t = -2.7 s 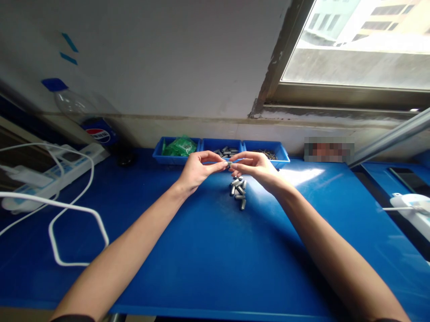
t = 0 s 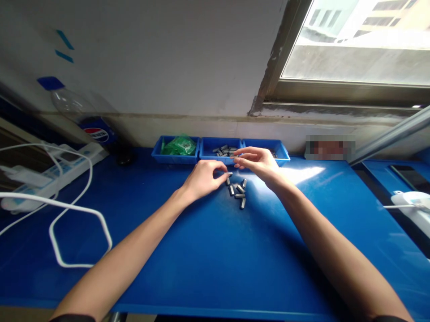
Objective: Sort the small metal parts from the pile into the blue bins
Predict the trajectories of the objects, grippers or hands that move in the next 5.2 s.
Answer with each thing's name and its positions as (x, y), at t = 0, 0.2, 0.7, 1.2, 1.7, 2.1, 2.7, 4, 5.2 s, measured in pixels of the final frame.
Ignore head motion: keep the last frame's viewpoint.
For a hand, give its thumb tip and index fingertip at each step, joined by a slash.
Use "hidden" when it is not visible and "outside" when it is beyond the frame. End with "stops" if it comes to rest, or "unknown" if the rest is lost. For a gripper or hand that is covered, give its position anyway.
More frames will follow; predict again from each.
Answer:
small metal cylinder: (230, 174) (227, 174) (220, 174) (227, 165) (229, 164) (233, 163) hidden hidden hidden
small metal cylinder: (228, 182) (228, 182) (228, 182) (228, 182) (228, 182) (228, 182) (226, 184) (227, 163) hidden
left hand: (230, 175)/(231, 173) (225, 184)/(241, 182) (216, 177)/(224, 176) (229, 161)/(227, 162) (232, 164)/(225, 160) (229, 166)/(226, 166) (225, 186)/(235, 187) (231, 160)/(223, 160) (230, 192)/(232, 194)

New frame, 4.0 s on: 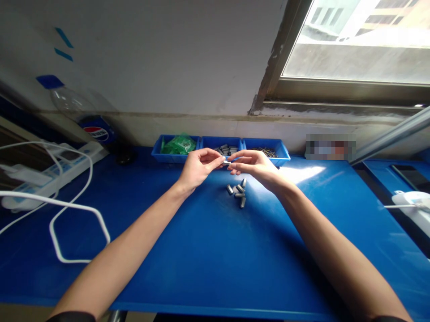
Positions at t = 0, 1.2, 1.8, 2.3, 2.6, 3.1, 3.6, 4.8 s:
small metal cylinder: (230, 190) (230, 189) (228, 167) (226, 159) (229, 163) hidden hidden hidden
small metal cylinder: (240, 195) (240, 195) (240, 195) (240, 195) (240, 195) (240, 195) (237, 193) (227, 159)
left hand: (231, 159)/(223, 159) (230, 192)/(232, 193) (233, 170)/(229, 168) (232, 157)/(222, 158) (233, 161)/(224, 160) (231, 174)/(229, 179) (236, 195)/(245, 195) (231, 160)/(224, 158)
right hand: (231, 166)/(228, 161) (237, 154)/(235, 150) (235, 157)/(234, 156) (232, 165)/(229, 159) (230, 165)/(227, 162) (235, 155)/(235, 152) (238, 154)/(235, 151) (234, 160)/(233, 156)

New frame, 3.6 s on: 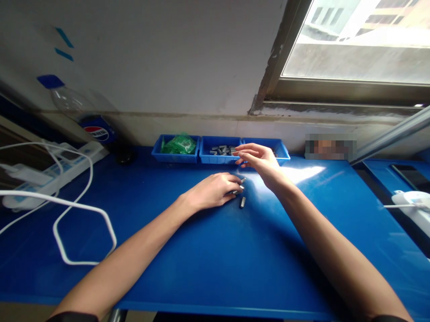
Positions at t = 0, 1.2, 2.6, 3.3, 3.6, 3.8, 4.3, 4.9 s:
small metal cylinder: (237, 192) (227, 159) hidden hidden hidden hidden hidden hidden
small metal cylinder: hidden (239, 186) (238, 186) (228, 161) (227, 159) (230, 162) (235, 159) hidden
left hand: (236, 195)/(245, 195) (231, 160)/(224, 158) (237, 190)/(239, 193) (230, 158)/(226, 158) (229, 158)/(222, 155) (231, 163)/(222, 156) (228, 164)/(229, 163) (231, 184)/(236, 186)
right hand: (238, 154)/(235, 151) (234, 159)/(232, 156) (236, 155)/(234, 153) (237, 156)/(235, 154) (234, 158)/(232, 156) (232, 162)/(230, 156) (234, 160)/(233, 154) (238, 154)/(237, 152)

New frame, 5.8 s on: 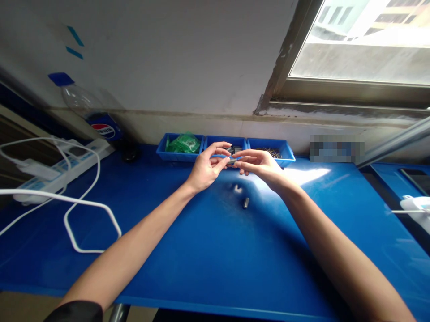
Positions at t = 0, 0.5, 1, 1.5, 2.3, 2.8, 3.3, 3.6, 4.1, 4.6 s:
small metal cylinder: (247, 203) (247, 203) (239, 194) (233, 165) (235, 163) hidden hidden hidden hidden hidden
left hand: (231, 160)/(230, 147) (245, 186)/(246, 186) (239, 196)/(249, 198) (236, 163)/(237, 164) (236, 166)/(228, 160) (233, 163)/(231, 163) (230, 172)/(227, 176) (229, 177)/(226, 179) stops
right hand: (236, 165)/(232, 159) (241, 156)/(238, 150) (242, 154)/(240, 151) (243, 155)/(241, 152) (236, 163)/(233, 158) (240, 155)/(239, 148) (237, 165)/(252, 174) (239, 178)/(251, 182) (256, 184)/(263, 190) (322, 163)/(345, 145)

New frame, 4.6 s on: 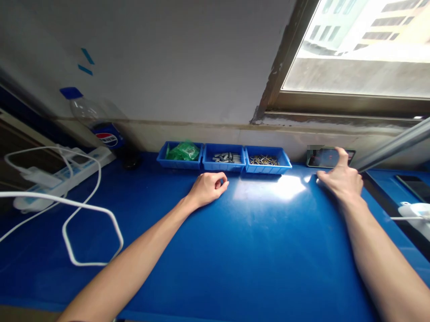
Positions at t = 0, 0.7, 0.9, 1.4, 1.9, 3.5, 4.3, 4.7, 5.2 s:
left hand: (226, 184)/(224, 186) (227, 184)/(225, 186) (226, 184)/(224, 186) (226, 184)/(224, 186) (226, 184)/(224, 186) (226, 183)/(224, 186) (227, 184)/(225, 187) (227, 184)/(225, 187) (221, 169)/(229, 162)
right hand: (318, 169)/(339, 151) (314, 163)/(332, 149) (314, 164)/(332, 150) (315, 165)/(333, 147) (315, 165)/(330, 148) (317, 167)/(328, 148) (232, 185)/(241, 193) (233, 187)/(238, 192) (236, 183)/(241, 191)

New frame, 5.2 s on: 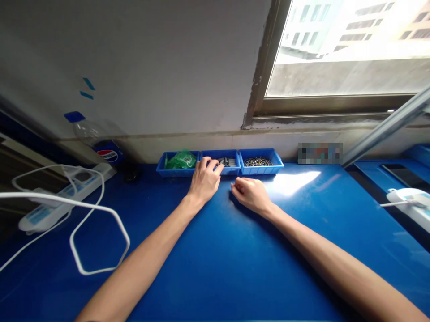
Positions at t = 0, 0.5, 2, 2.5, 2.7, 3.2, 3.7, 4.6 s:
blue bin of thin metal pins: (261, 162) (261, 162) (261, 162) (261, 162) (261, 162) (261, 162) (261, 162) (267, 170)
left hand: (219, 174)/(226, 166) (218, 175)/(220, 181) (240, 190)/(230, 188) (239, 202)/(232, 191) (236, 198)/(233, 185) (243, 189)/(239, 173) (247, 191)/(240, 181) (243, 188)/(243, 183)
right hand: (234, 186)/(240, 194) (239, 174)/(242, 178) (243, 180)/(247, 184) (246, 183)/(244, 188) (243, 176)/(244, 180) (232, 155)/(239, 155) (245, 158)/(246, 155) (260, 183)/(262, 182)

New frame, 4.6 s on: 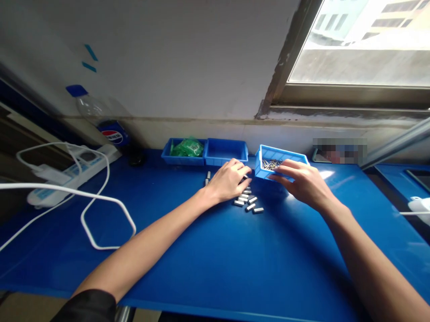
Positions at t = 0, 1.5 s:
blue bin of thin metal pins: (279, 165) (223, 167)
left hand: (252, 181)/(252, 176) (229, 188)/(219, 158)
right hand: (271, 178)/(272, 177) (247, 173)/(245, 171)

